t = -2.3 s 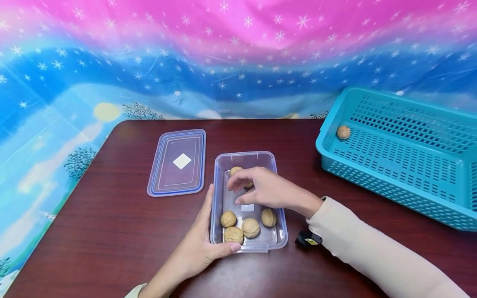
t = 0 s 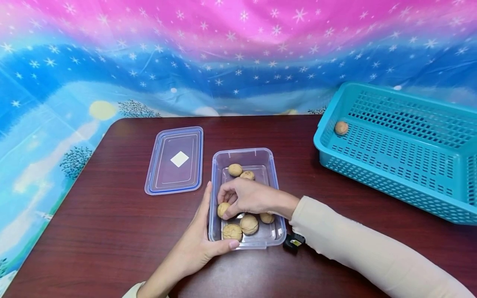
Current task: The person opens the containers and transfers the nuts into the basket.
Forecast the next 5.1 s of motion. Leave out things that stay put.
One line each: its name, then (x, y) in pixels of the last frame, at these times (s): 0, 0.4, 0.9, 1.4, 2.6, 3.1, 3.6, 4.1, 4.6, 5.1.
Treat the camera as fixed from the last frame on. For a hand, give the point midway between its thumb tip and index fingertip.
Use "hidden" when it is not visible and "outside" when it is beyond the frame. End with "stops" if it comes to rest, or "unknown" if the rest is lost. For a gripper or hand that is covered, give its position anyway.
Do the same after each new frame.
small walnut: (224, 210) (225, 207) (227, 200) (241, 182) (338, 107) (353, 106) (355, 116) (355, 124) stops
right hand: (224, 214) (225, 211) (226, 203) (240, 184) (342, 106) (357, 105) (359, 114) (360, 119) stops

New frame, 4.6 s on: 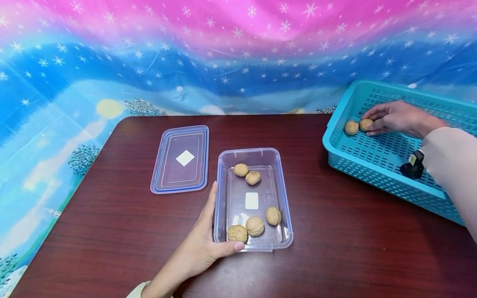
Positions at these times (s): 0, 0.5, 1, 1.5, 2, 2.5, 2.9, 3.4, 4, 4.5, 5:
right hand: (369, 121) (371, 118) (376, 112) (379, 93) (359, 97) (323, 131) (294, 161) (267, 188) (248, 214) (238, 228) (239, 234)

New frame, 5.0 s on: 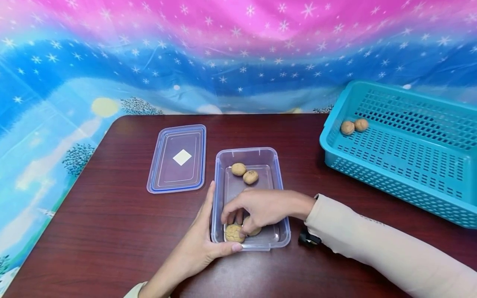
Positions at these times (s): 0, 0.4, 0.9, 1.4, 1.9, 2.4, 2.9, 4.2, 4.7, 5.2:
large oval walnut: (235, 234) (234, 234) (234, 234) (235, 235) (236, 234) (231, 226) (229, 210) (312, 121) (360, 104) (364, 124)
right hand: (237, 233) (237, 236) (238, 235) (238, 235) (238, 237) (234, 227) (233, 210) (316, 119) (365, 102) (368, 122)

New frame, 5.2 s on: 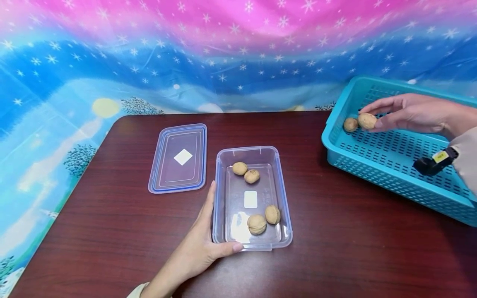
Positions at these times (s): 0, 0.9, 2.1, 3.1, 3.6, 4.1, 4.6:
large oval walnut: (367, 121) (363, 137) (355, 139) stops
right hand: (372, 119) (365, 132) (363, 132) (374, 103) (361, 105) (318, 136) (278, 168)

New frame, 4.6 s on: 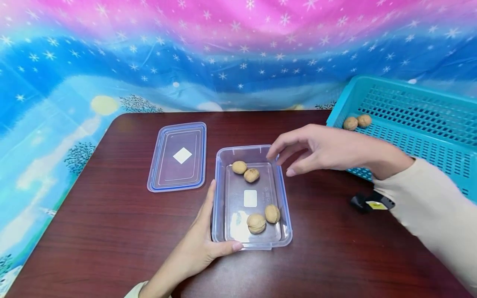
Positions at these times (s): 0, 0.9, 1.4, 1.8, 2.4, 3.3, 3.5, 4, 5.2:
large round walnut: (256, 223) (256, 223) (256, 223) (256, 223) (251, 232) (240, 232) (240, 232) (241, 231) (256, 190)
right hand: (278, 168) (242, 202) (241, 211) (243, 214) (243, 220) (241, 229) (241, 231) (242, 234) (256, 193)

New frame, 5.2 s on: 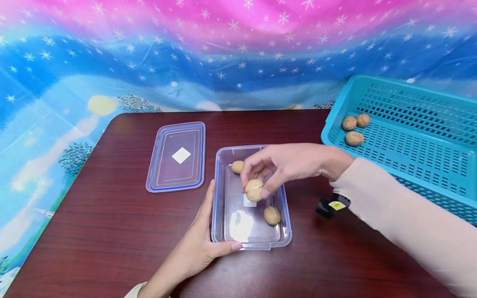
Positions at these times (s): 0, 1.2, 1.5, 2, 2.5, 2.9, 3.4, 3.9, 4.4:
large round walnut: (255, 190) (359, 112) (377, 112) (378, 123) (373, 131) (369, 134) stops
right hand: (255, 193) (363, 110) (379, 111) (382, 120) (376, 127) (378, 128) (379, 127) (387, 119) (382, 106)

